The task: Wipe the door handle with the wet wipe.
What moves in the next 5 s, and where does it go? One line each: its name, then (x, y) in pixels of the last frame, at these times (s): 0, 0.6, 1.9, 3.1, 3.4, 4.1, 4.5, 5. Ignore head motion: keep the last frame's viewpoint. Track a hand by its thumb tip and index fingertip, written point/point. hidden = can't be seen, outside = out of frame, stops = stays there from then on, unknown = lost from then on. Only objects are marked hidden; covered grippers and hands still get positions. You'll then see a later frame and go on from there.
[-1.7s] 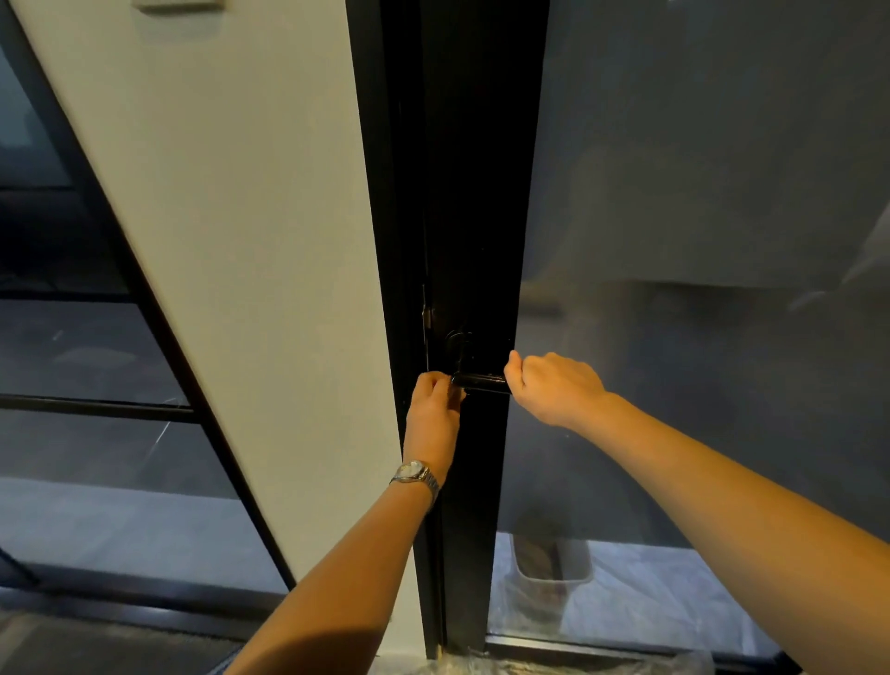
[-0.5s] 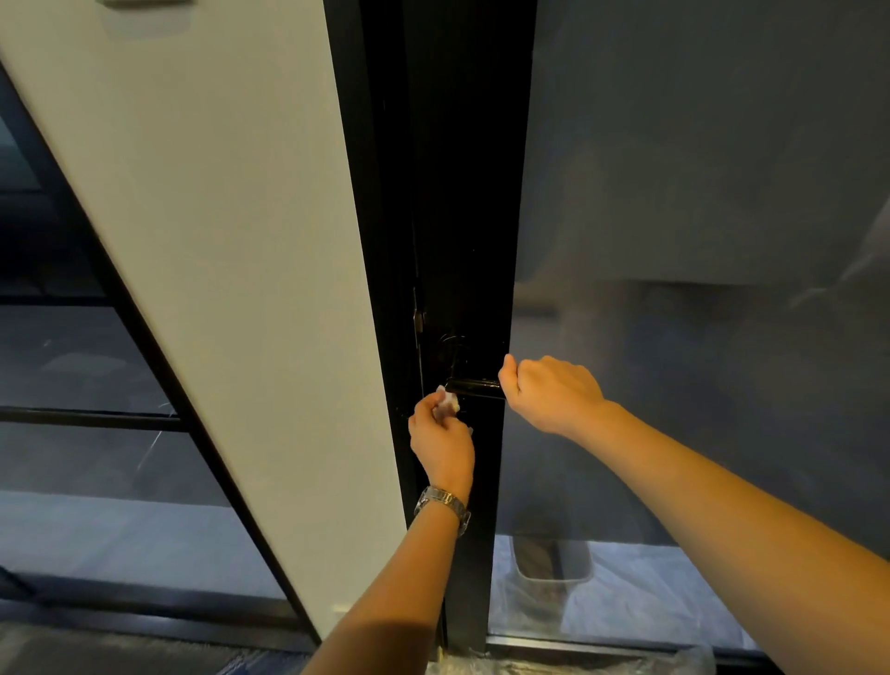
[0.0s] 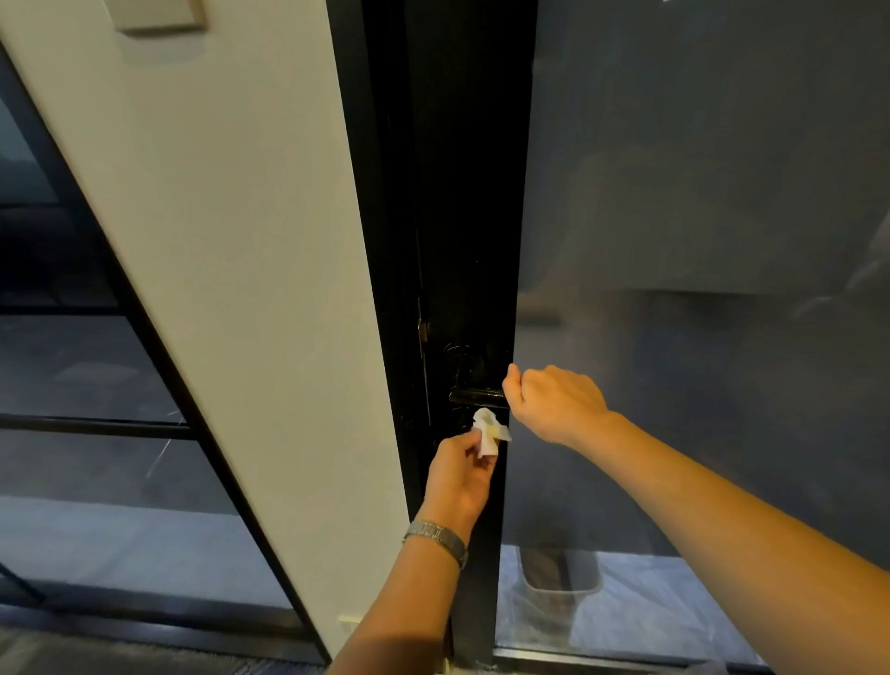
white wet wipe: (488, 431) (433, 366) (448, 360) (459, 340) (462, 414) (455, 400) (460, 409) (463, 413)
left hand: (481, 440)/(485, 426) (482, 360)/(480, 361) (443, 356)/(446, 354) (440, 355)/(454, 331) (438, 379)/(449, 385) (449, 385)/(447, 382) (441, 411)/(439, 386) (441, 412)/(446, 393)
right hand: (516, 362)/(537, 407) (515, 368)/(519, 399) (511, 363)/(540, 414) (514, 363)/(537, 411) (520, 366)/(528, 407) (513, 364)/(535, 411) stops

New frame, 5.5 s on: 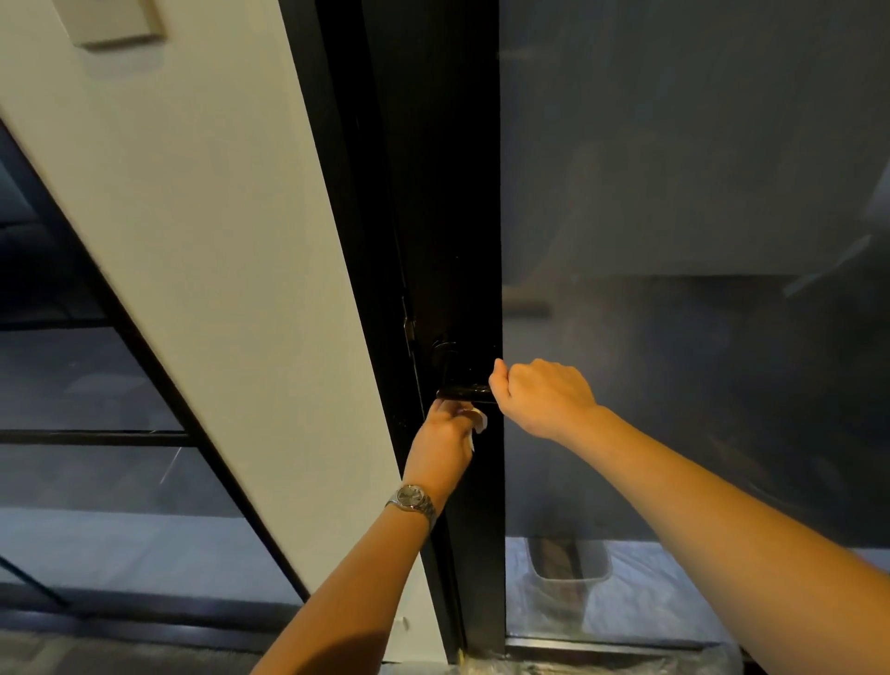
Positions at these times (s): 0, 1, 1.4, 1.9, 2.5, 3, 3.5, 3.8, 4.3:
white wet wipe: (476, 422) (479, 402) (535, 347) (517, 393) (483, 406) (467, 378) (476, 411) (478, 414) (467, 416)
left hand: (468, 422)/(477, 416) (463, 396)/(442, 393) (466, 354)/(466, 372) (449, 377)/(453, 357) (444, 383)/(436, 361) (443, 386)/(440, 367) (444, 385)/(438, 388) stops
right hand: (497, 355)/(526, 408) (479, 414)/(476, 409) (607, 335)/(607, 346) (517, 376)/(525, 403) (476, 378)/(470, 376) (468, 322)/(453, 311) (439, 347)/(421, 336) (439, 349)/(422, 337) (478, 371)/(475, 374)

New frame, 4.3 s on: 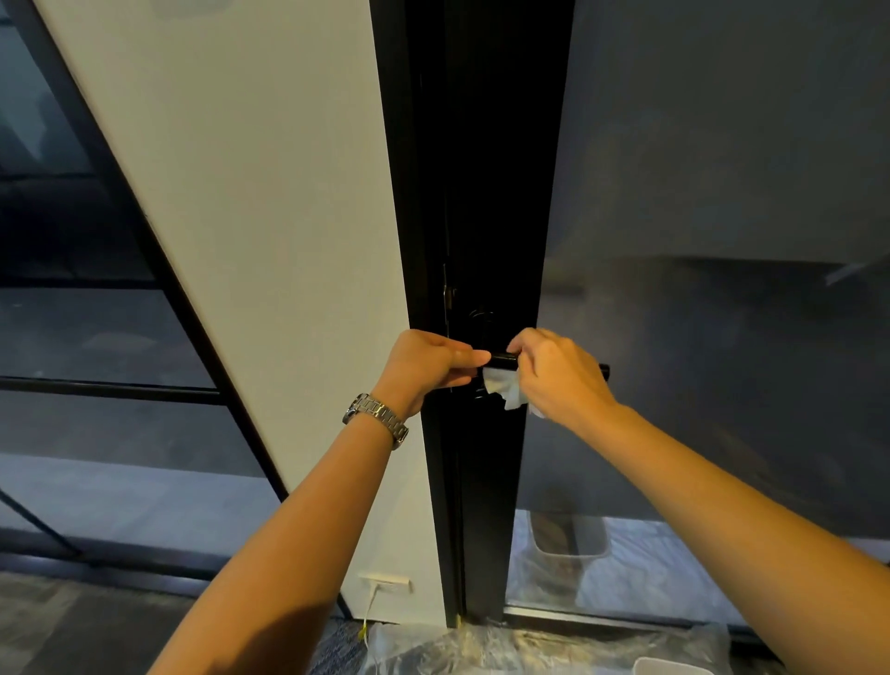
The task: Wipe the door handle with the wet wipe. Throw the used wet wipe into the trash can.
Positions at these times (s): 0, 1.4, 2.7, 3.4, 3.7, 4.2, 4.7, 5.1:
white wet wipe: (503, 385) (511, 381) hidden (466, 425) (483, 419) (553, 460) (720, 579) outside
left hand: (484, 352)/(476, 350) (485, 352)/(476, 350) (485, 357)/(474, 360) (486, 355)/(475, 359) (488, 355)/(479, 349) (534, 419)/(515, 394) (697, 542)/(712, 533) (811, 660)/(821, 652)
right hand: (518, 341)/(513, 345) (514, 349)/(513, 343) (471, 431)/(456, 380) (483, 413)/(485, 410) (488, 411)/(486, 401) (532, 427)/(529, 413) (727, 553)/(724, 536) outside/(848, 664)

